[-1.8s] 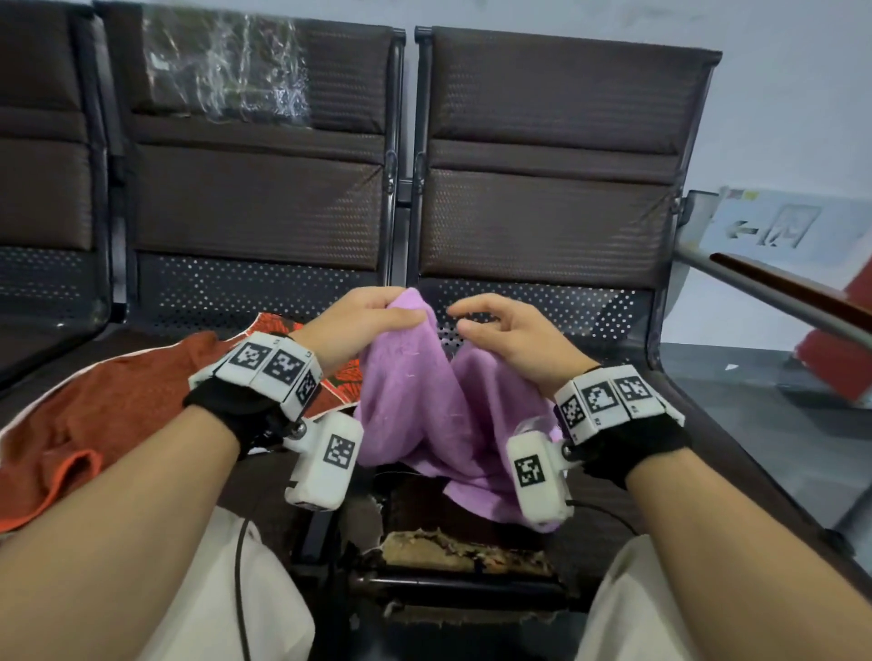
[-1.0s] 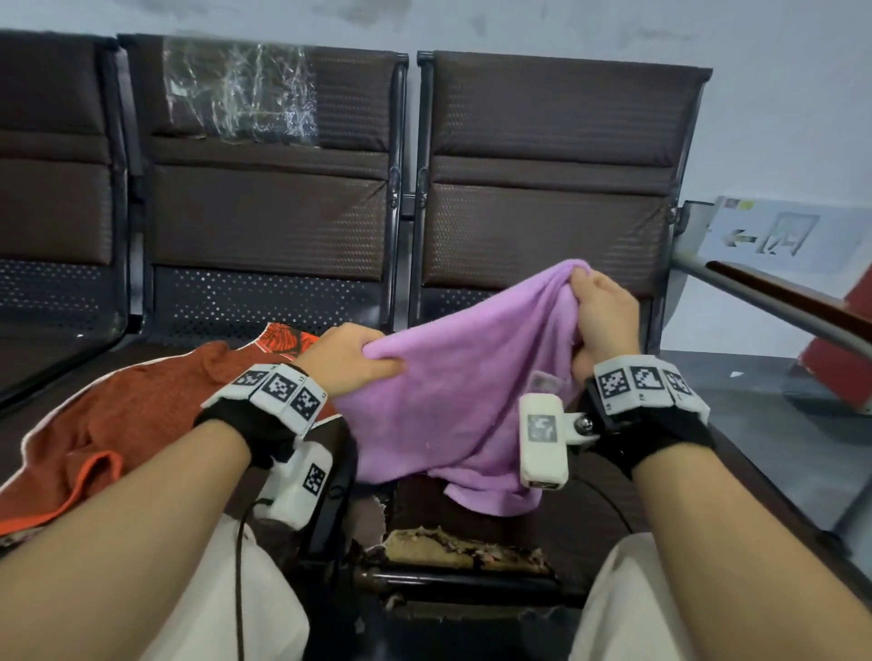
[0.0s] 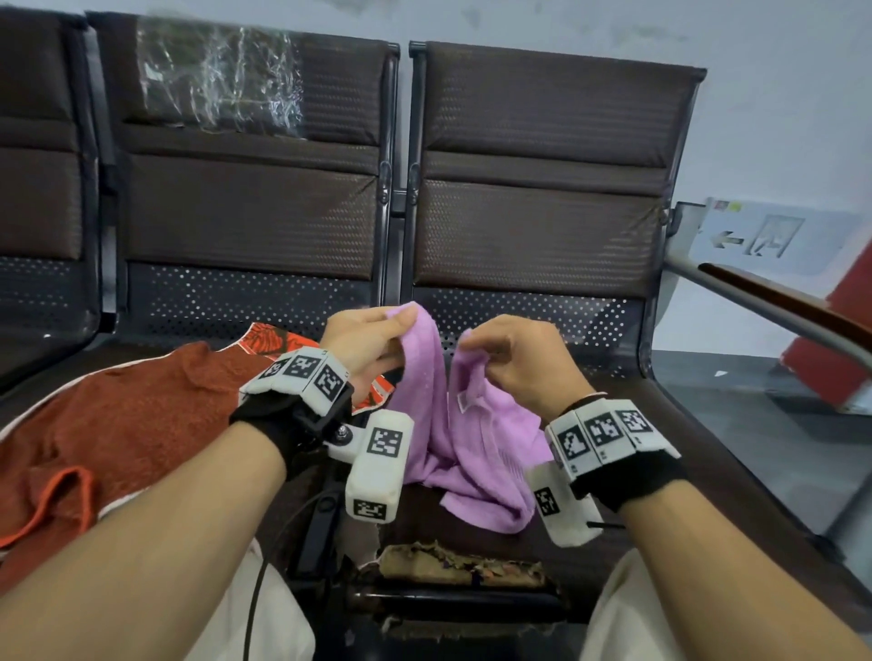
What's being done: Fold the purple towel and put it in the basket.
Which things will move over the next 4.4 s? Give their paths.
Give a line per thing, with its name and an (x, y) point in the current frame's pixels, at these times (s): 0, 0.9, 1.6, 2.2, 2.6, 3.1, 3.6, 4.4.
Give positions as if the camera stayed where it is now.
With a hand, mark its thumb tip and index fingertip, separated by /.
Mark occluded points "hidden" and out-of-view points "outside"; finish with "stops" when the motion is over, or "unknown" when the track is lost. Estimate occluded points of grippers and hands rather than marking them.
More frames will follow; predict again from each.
purple towel: (463, 429) (465, 434) (411, 417) (411, 451) (428, 459) (420, 430) (425, 439) (420, 442)
left hand: (415, 313)/(420, 313) (452, 346)/(463, 339) (279, 297)/(302, 312) (271, 299)/(284, 336) (292, 295)/(302, 320) (263, 303)/(268, 314) (266, 308)/(273, 318) (255, 338)/(268, 345)
right hand: (479, 364)/(459, 353) (456, 331)/(462, 335) (499, 445)/(530, 434) (535, 455)/(548, 466) (558, 443)/(551, 453) (563, 416)/(574, 427) (573, 435)/(574, 432) (560, 406)/(582, 409)

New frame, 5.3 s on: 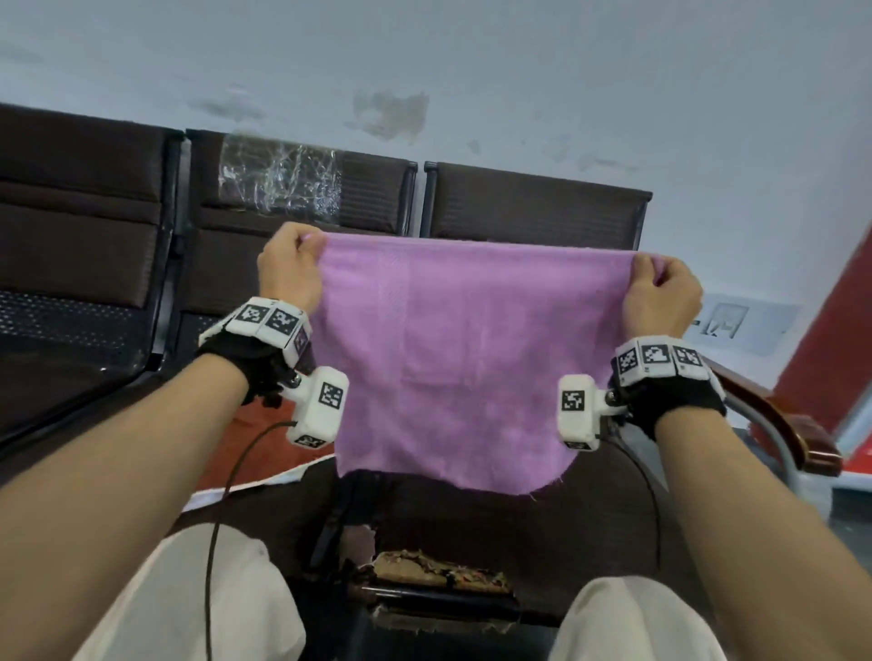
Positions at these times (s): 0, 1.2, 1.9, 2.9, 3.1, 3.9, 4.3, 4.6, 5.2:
purple towel: (466, 357) (446, 491) (449, 497) (430, 495) (427, 482) (446, 357) (459, 449) (465, 549) (453, 531)
left hand: (312, 239)/(319, 239) (433, 393)/(444, 388) (453, 405)/(460, 409) (412, 385)/(422, 408) (428, 403)/(417, 401) (414, 267)/(419, 258) (421, 420)/(426, 408) (415, 529)/(434, 517) (412, 480)/(414, 454)
right hand: (645, 262)/(635, 271) (472, 396)/(469, 400) (446, 410)/(458, 408) (478, 440)/(468, 432) (490, 408)/(489, 403) (522, 270)/(506, 266) (518, 423)/(516, 421) (512, 512)/(516, 500) (489, 492)/(493, 471)

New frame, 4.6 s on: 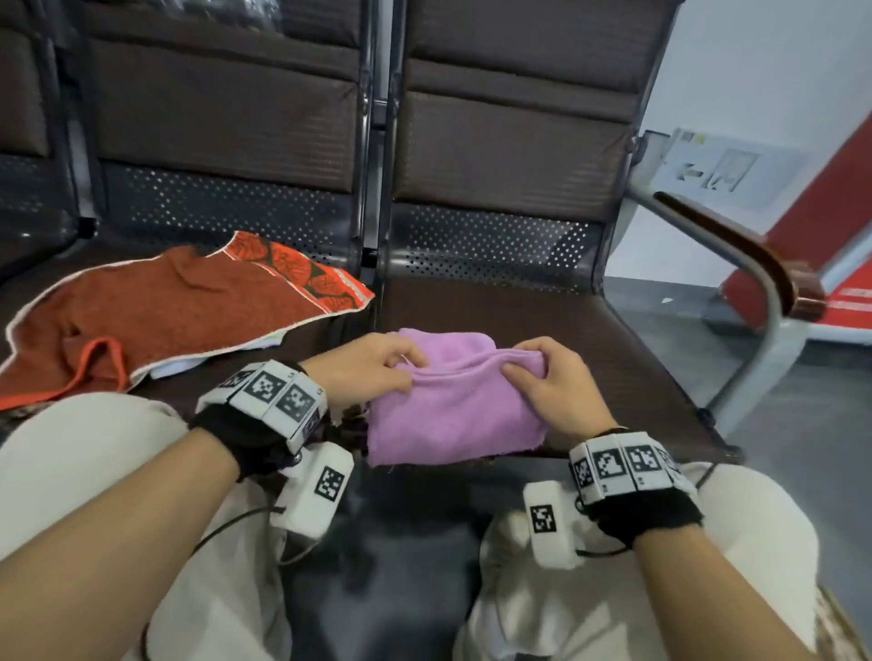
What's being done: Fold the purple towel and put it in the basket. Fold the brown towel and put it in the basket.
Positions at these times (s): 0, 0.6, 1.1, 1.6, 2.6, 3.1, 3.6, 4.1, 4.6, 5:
purple towel: (456, 399) (441, 377) (439, 363) (443, 368) (433, 309) (662, 299) outside outside (734, 651) (734, 651)
left hand: (405, 384)/(424, 372) (398, 341)/(398, 316) (437, 418)/(430, 382) (400, 358)/(409, 362) (458, 318)/(429, 238) (574, 310)/(559, 289) (820, 570)/(781, 544) (684, 631)/(668, 625) (697, 523)/(706, 531) (491, 321)/(488, 327)
right hand: (504, 364)/(508, 353) (476, 349)/(480, 330) (487, 391)/(471, 379) (492, 377)/(484, 358) (463, 290)/(470, 264) (689, 260)/(728, 231) outside (767, 642)/(770, 633) (750, 558)/(730, 539) (521, 330)/(532, 332)

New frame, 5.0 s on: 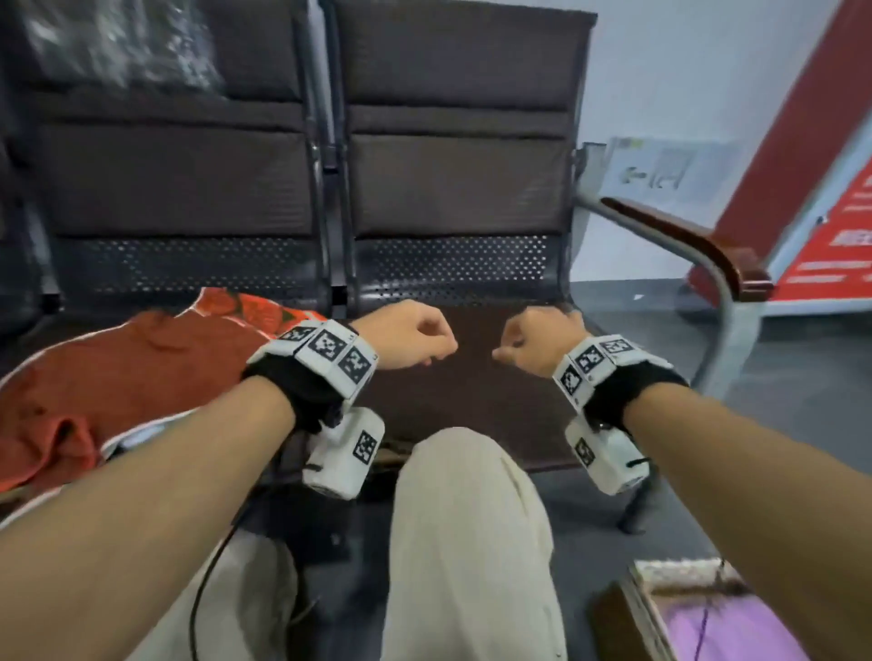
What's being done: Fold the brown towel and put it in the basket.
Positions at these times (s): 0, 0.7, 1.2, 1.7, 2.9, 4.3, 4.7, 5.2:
brown towel with orange patterned border: (143, 375) (133, 351) (161, 326) (335, 338) (373, 372) (341, 337) (346, 348) (360, 354)
left hand: (449, 345)/(447, 351) (165, 426)/(167, 405) (217, 310)/(209, 326) (298, 323)/(300, 331) (402, 388)/(368, 400) (318, 305)/(322, 296) (328, 293)/(314, 318) (339, 300)/(348, 307)
right hand: (483, 349)/(496, 349) (249, 384)/(247, 372) (282, 246)/(284, 259) (455, 186)/(447, 195) (477, 370)/(487, 362) (393, 281)/(386, 288) (406, 279)/(402, 278) (436, 307)/(422, 303)

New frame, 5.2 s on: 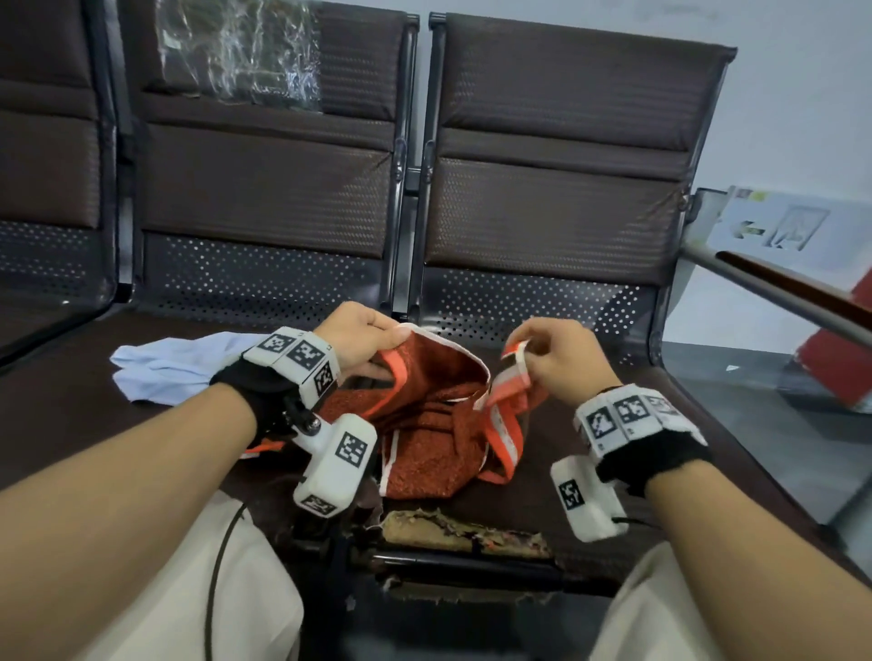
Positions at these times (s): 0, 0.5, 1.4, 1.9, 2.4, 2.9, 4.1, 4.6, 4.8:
brown towel with orange patterned border: (429, 413) (438, 415) (419, 399) (391, 415) (422, 417) (514, 286) (465, 436) (471, 446) (471, 446)
left hand: (407, 335)/(415, 344) (443, 317)/(448, 322) (364, 289)/(379, 306) (294, 316)/(320, 317) (299, 306)/(318, 299) (263, 41)/(291, 27) (416, 301)/(427, 299) (448, 332)/(459, 328) (452, 316)/(472, 330)
right hand: (519, 358)/(503, 351) (452, 319)/(466, 329) (457, 378)/(486, 363) (514, 436)/(525, 419) (559, 400)/(572, 407) (732, 138)/(711, 125) (486, 354)/(469, 338) (464, 337)/(478, 340) (458, 338)/(476, 344)

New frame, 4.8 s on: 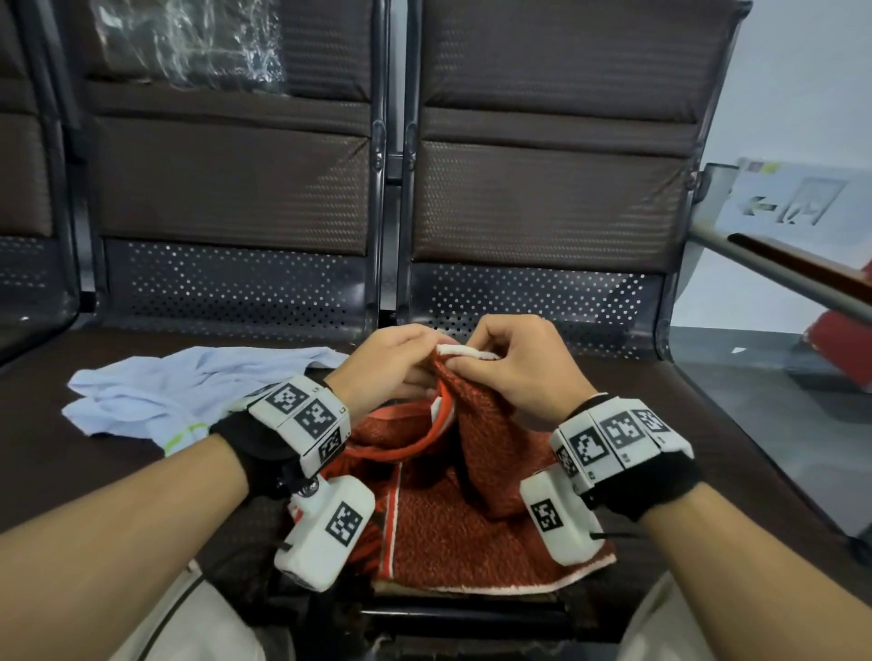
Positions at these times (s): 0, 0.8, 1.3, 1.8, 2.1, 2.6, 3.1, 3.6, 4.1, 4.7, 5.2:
brown towel with orange patterned border: (466, 484) (464, 473) (458, 470) (484, 416) (501, 248) (542, 605) (514, 537) (498, 519) (499, 505) (484, 480) (479, 478)
left hand: (439, 333)/(462, 347) (388, 320)/(413, 332) (403, 270)/(422, 298) (407, 201)/(406, 193) (443, 93)/(438, 88) (494, 547)/(495, 539) (454, 454)/(473, 448) (441, 449)/(455, 414) (465, 570)/(476, 503) (434, 452)/(450, 442) (433, 450)/(437, 438)
right hand: (446, 358)/(467, 364) (499, 386)/(500, 345) (531, 359)/(553, 361) (560, 184)/(568, 189) (621, 99)/(612, 89) (611, 545)/(619, 522) (557, 491)/(567, 466) (547, 511)/(552, 496) (558, 532)/(535, 500) (530, 468)/(536, 459) (512, 461)/(554, 484)

